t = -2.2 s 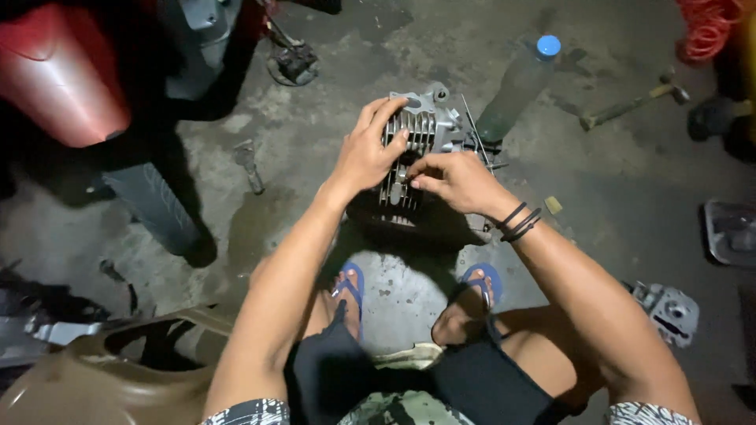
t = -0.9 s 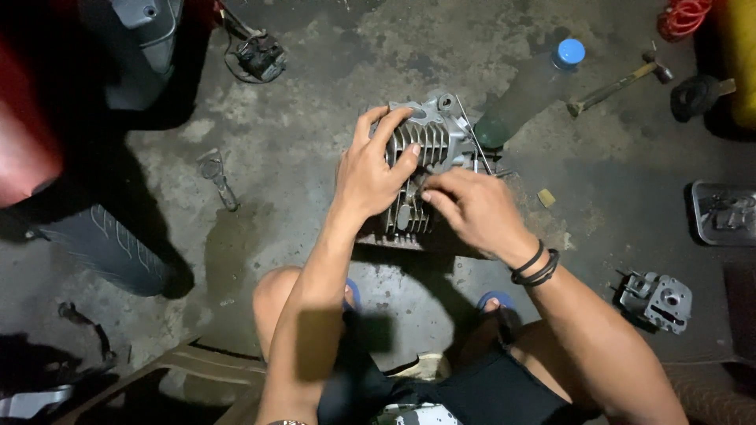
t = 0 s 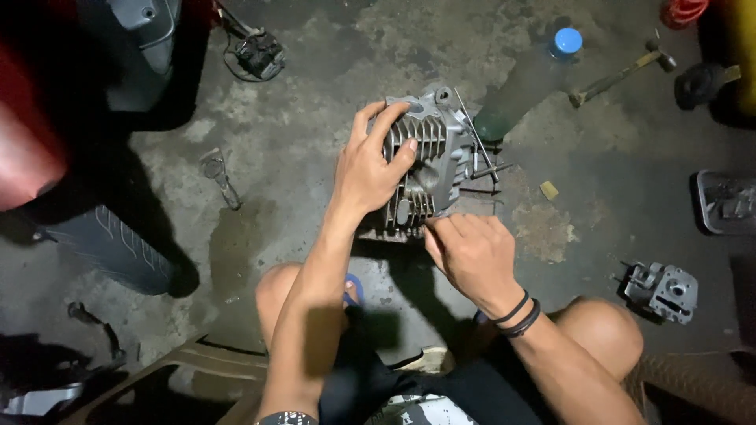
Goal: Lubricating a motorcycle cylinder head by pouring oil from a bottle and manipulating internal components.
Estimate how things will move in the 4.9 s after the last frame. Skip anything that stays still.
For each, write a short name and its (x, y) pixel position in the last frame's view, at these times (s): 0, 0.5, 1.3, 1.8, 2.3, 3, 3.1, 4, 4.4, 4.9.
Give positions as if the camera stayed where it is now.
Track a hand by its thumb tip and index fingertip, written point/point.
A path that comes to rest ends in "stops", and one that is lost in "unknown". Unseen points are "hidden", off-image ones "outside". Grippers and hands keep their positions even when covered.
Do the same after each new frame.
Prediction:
right hand: (426, 229)/(436, 228) (428, 226)/(431, 221) (432, 188)/(437, 187) (431, 188)/(435, 190) (439, 184)/(441, 183) (437, 191)/(440, 193) (438, 190)/(441, 194) (429, 188)/(440, 192) stops

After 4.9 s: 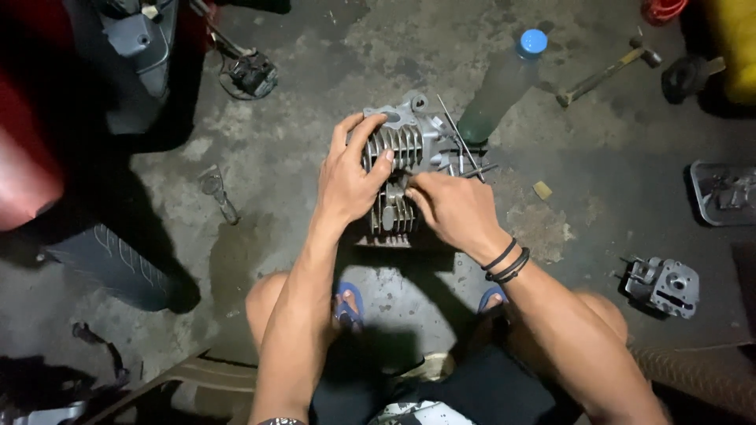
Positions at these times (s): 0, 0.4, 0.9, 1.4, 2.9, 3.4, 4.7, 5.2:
small piece of sandpaper: (405, 184) (405, 182) (406, 174) (405, 180) (415, 219) (415, 218) (414, 215) (418, 222)
right hand: (414, 187)/(423, 192) (413, 184)/(420, 191) (413, 183)/(420, 186) (415, 185)/(421, 190) (417, 228)/(422, 226) (418, 225)/(418, 222) stops

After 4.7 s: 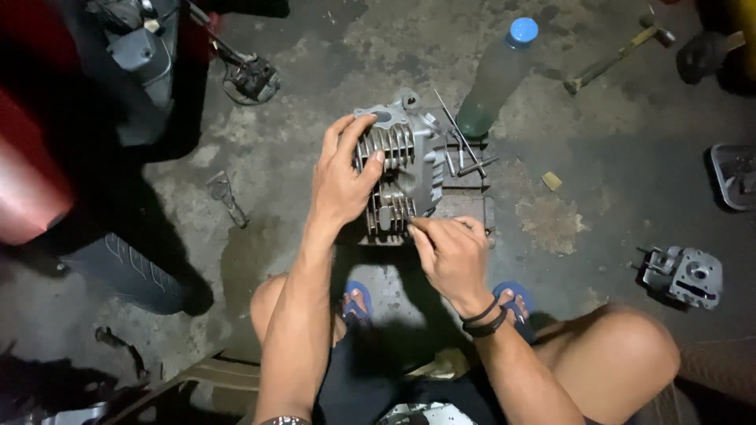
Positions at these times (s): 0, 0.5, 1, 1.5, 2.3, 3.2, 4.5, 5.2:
small piece of sandpaper: (409, 222) (412, 228) (414, 226) (417, 230) (416, 227) (435, 226) (422, 202) (418, 201)
right hand: (414, 229)/(412, 225) (414, 230)/(411, 226) (416, 231)/(416, 227) (415, 231)/(420, 232) (415, 222)/(418, 227) (432, 223)/(434, 232) (422, 202)/(430, 200) (412, 204)/(422, 206)

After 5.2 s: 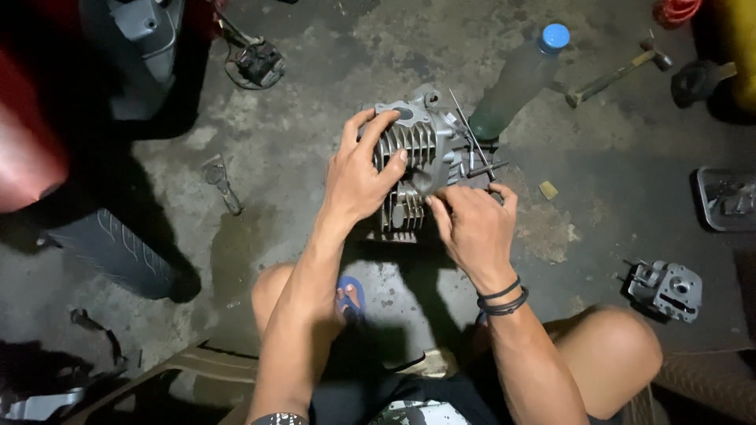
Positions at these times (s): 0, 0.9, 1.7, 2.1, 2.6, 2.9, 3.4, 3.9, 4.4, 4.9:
small piece of sandpaper: (431, 196) (427, 218) (429, 213) (432, 196) (415, 191) (409, 193) (413, 192) (417, 184) (410, 183) (409, 183)
right hand: (425, 198)/(434, 201) (430, 218)/(436, 227) (430, 213)/(434, 217) (434, 201)/(436, 197) (418, 197)/(426, 197) (413, 199)/(420, 201) (420, 198)/(420, 193) (433, 197)/(424, 188) (420, 188)/(416, 183) (416, 188)/(413, 184)

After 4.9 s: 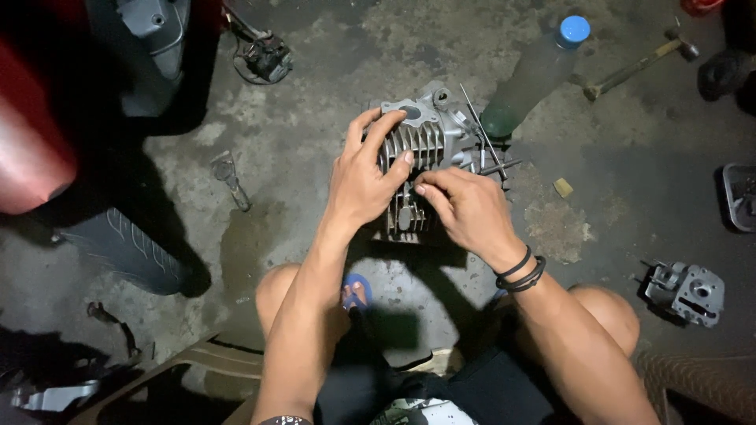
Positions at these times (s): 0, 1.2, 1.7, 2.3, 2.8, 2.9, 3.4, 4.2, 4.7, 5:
small piece of sandpaper: (415, 184) (412, 185) (410, 189) (409, 195) (410, 208) (410, 208) (415, 230) (415, 224) (415, 215) (414, 209)
right hand: (422, 190)/(419, 185) (422, 190)/(419, 184) (419, 198)/(415, 193) (415, 199)/(417, 195) (414, 210)/(417, 206) (415, 213)/(416, 209) (415, 237)/(422, 231) (418, 227)/(430, 239) stops

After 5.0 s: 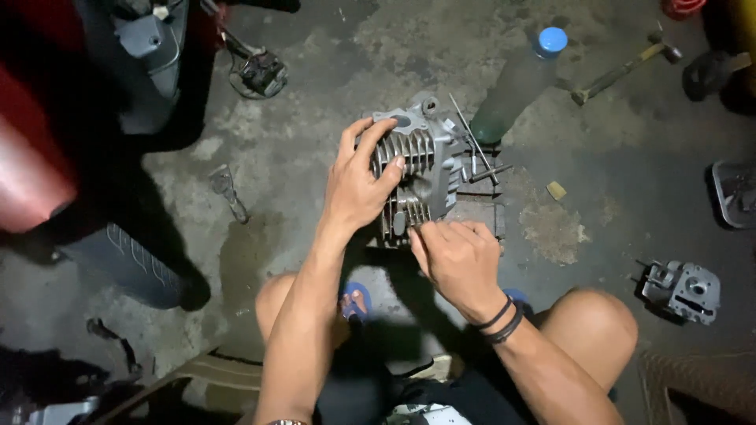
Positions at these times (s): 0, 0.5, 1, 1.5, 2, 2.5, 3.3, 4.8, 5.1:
small piece of sandpaper: (409, 213) (408, 203) (407, 199) (404, 201) (408, 198) (407, 197) (407, 200) hidden hidden
right hand: (409, 229)/(424, 244) (409, 205)/(419, 205) (407, 203)/(421, 206) (406, 202)/(421, 206) (409, 198)/(423, 202) (407, 203)/(423, 208) (405, 206)/(421, 210) (506, 192)/(511, 186) (489, 177)/(496, 172)

